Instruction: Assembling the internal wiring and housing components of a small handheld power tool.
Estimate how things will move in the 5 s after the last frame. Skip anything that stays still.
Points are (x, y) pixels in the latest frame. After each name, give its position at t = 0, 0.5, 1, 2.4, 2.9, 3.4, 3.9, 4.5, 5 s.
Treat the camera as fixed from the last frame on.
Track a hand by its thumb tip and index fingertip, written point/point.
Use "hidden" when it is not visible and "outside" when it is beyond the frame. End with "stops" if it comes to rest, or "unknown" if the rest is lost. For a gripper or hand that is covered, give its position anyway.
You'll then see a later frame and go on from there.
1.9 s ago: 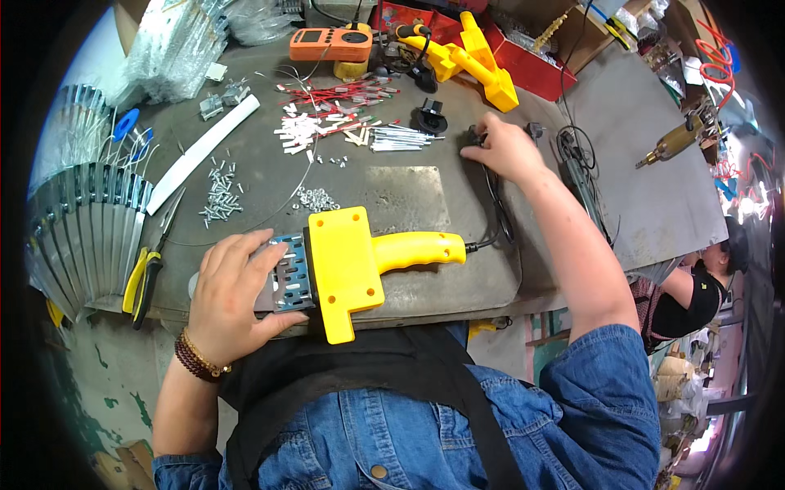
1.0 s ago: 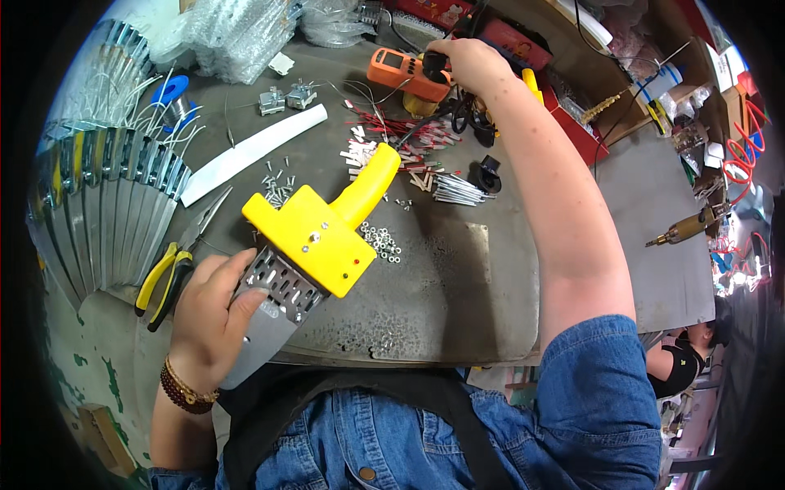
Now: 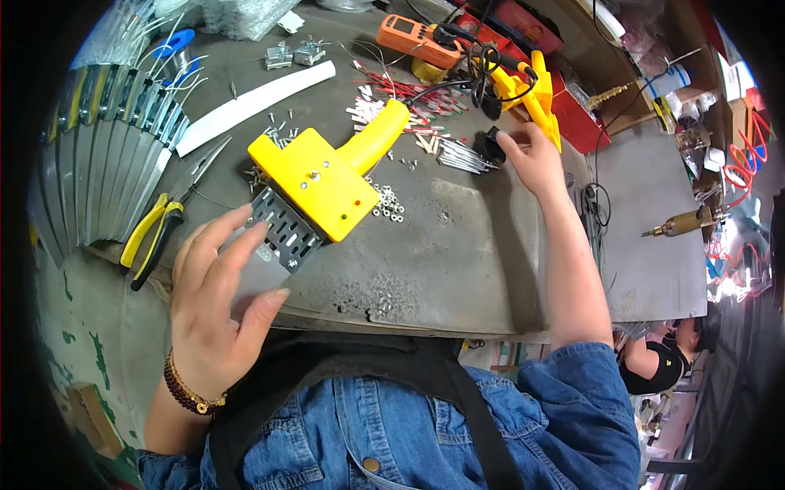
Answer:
assembled yellow heating tool with metal plate: (314, 186) (314, 186) (314, 186) (302, 201) (304, 201) (304, 201) (317, 203) (346, 197) (346, 197)
black power plug with cord: (472, 47) (472, 47) (472, 47) (472, 47) (472, 47) (472, 47) (451, 39) stops
black round dial knob: (494, 142) (470, 197) (363, 252) (316, 181) (309, 183) (312, 176) (322, 182) (328, 180) (334, 188)
left hand: (273, 293)/(255, 227) (301, 305)/(296, 245) (359, 305)/(318, 219) (291, 291)/(247, 209) (291, 291)/(248, 210) (285, 291)/(247, 207) (283, 298)/(249, 215) (287, 229)/(305, 157) (332, 204)/(319, 164)
right hand: (503, 139)/(515, 134) (504, 191)/(446, 164) (397, 263)/(350, 213) (341, 183)/(326, 171) (333, 178)/(302, 182) (324, 191)/(329, 165) (463, 38)/(464, 30) (460, 38)/(461, 27) (454, 37)/(458, 25)

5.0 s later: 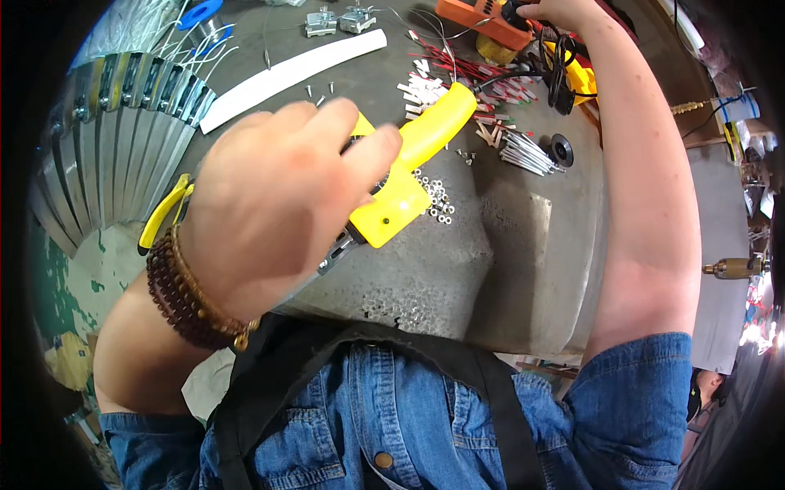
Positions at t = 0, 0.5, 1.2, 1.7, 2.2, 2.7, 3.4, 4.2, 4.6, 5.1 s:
assembled yellow heating tool with metal plate: (392, 190) (392, 190) (351, 186) (273, 253) (213, 366) (190, 381) (246, 403) (189, 330) (241, 304) (250, 319)
black power plug with cord: (516, 12) (516, 8) (516, 14) outside (168, 356) (162, 416) (159, 393) (159, 359) (228, 327) (226, 341)
black round dial knob: (375, 178) (379, 161) (351, 170) (244, 236) hidden hidden hidden hidden hidden hidden
left hand: (368, 202)/(355, 154) (355, 191)/(358, 154) (323, 278)/(294, 179) (251, 362)/(186, 263) (184, 362)/(189, 364) (168, 405)/(169, 403) (255, 418)/(261, 423) (174, 350)/(183, 350) (254, 328)/(264, 332) (254, 344)/(262, 348)
right hand: (525, 15)/(529, 4) (523, 16)/(526, 4) (515, 18)/(517, 6) outside (248, 405)/(213, 384) (292, 359)/(276, 346) (293, 327)/(275, 326) stops

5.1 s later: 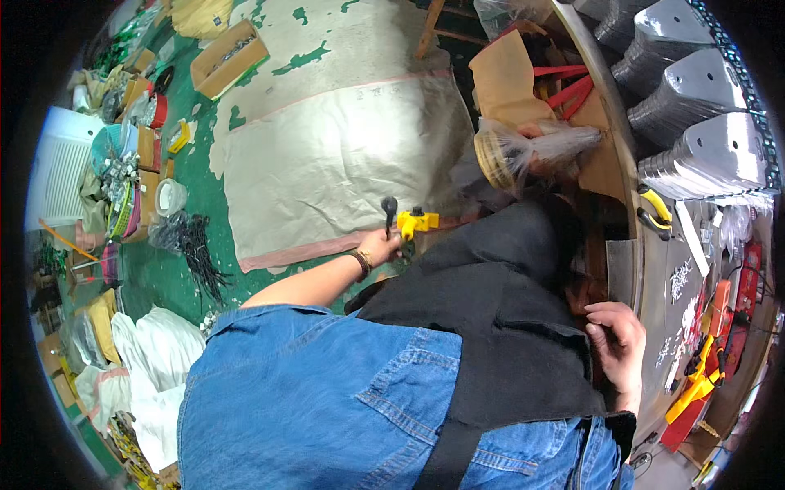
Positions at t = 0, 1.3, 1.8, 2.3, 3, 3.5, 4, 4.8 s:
assembled yellow heating tool with metal plate: (418, 222) (406, 236) (375, 245) (377, 229) (307, 203) (268, 206) (268, 199) (253, 203)
black power plug with cord: (389, 206) (366, 185) (354, 193) (353, 192) (230, 156) (215, 248) (173, 172) hidden
left hand: (399, 237)/(396, 247) (380, 219)/(376, 234) (365, 228)/(361, 239) (361, 225)/(356, 232) (259, 165)/(261, 169) (216, 237)/(224, 240) (208, 165)/(190, 169) (285, 223)/(286, 222)

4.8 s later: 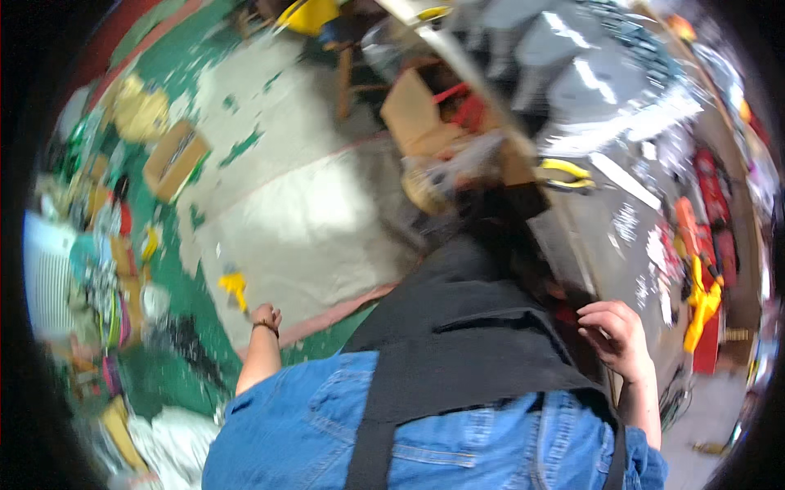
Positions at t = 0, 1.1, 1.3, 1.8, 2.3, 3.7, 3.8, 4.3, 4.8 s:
metal heating plate with white wires: hidden (600, 320) (619, 334) (603, 294) (615, 285) (614, 316) (616, 314) (643, 324) (637, 341)
black plastic spacer plate: hidden (699, 301) (699, 301) (691, 277) (706, 311) (635, 348) (635, 345) (661, 348) (662, 349)
yellow housing half with dial holes: hidden (701, 333) (701, 333) (701, 333) (701, 333) (701, 333) (698, 325) (683, 344) (651, 397)
yellow housing cover half: hidden (699, 342) (699, 342) (699, 342) hidden (704, 341) (700, 333) (687, 352) (679, 412)
left hand: (266, 298)/(267, 297) (588, 328)/(618, 312) (606, 366)/(639, 349) (594, 343)/(608, 335) (598, 345)/(612, 336) (600, 354)/(644, 330) (602, 355)/(645, 330) (629, 358)/(657, 343) (646, 417)/(684, 354)
right hand: (584, 333)/(589, 322) (666, 356)/(667, 352) (676, 315)/(677, 313) (685, 283)/(685, 278) (697, 322)/(694, 318) (693, 336)/(695, 339) (694, 335)/(702, 341) (685, 353)/(694, 357) (640, 424)/(664, 372)

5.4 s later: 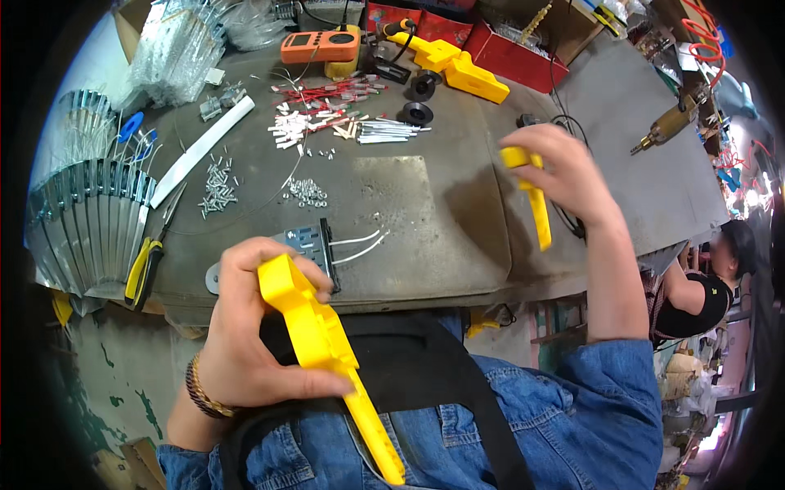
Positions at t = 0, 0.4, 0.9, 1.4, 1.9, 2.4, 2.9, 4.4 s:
metal heating plate with white wires: (292, 251) (292, 251) (292, 251) (292, 251) (292, 251) (292, 251) (292, 251) (253, 265)
yellow housing half with dial holes: (321, 343) (280, 299) (257, 226) (253, 229) (231, 240) (282, 256) (355, 229) (382, 238)
yellow housing cover half: (530, 184) (494, 151) stops
long steel screw: hidden hidden (402, 126) (368, 220) (337, 230) hidden hidden hidden
long steel screw: hidden hidden (407, 129) (360, 237) (381, 235) (374, 256) hidden hidden
dark green electric screwdriver: (581, 190) (581, 190) (581, 190) (581, 190) (581, 190) hidden hidden (619, 189)
left hand: (344, 380)/(286, 249) (200, 325)/(209, 277) (212, 260)/(218, 225) (261, 281)/(237, 242) (259, 284)/(231, 248) (330, 295)/(294, 259) (337, 276)/(329, 178) (359, 303)/(389, 230)
right hand: (516, 171)/(512, 144) (374, 147)/(376, 137) (384, 139)/(386, 127) (378, 232)/(389, 197) (386, 223)/(402, 187) (401, 286)/(440, 236) (466, 238)/(431, 202) (632, 165)/(612, 153)

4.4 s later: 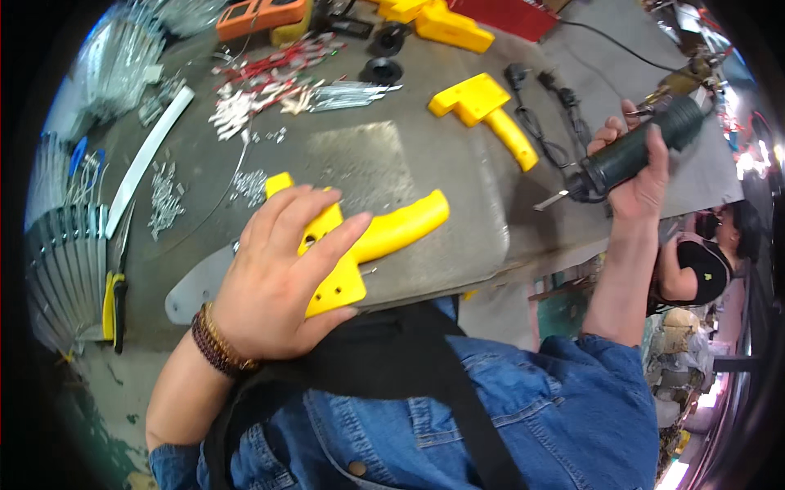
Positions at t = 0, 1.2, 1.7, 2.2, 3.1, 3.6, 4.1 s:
dark green electric screwdriver: (632, 153) (512, 230) (508, 245) (511, 229) (515, 232) (506, 232) (504, 232)
right hand: (649, 129)/(624, 111) (577, 214)/(552, 172) (575, 224)/(546, 180) (575, 209)/(551, 171) (589, 214)/(558, 177) (589, 216)/(543, 180) (596, 222)/(542, 176)

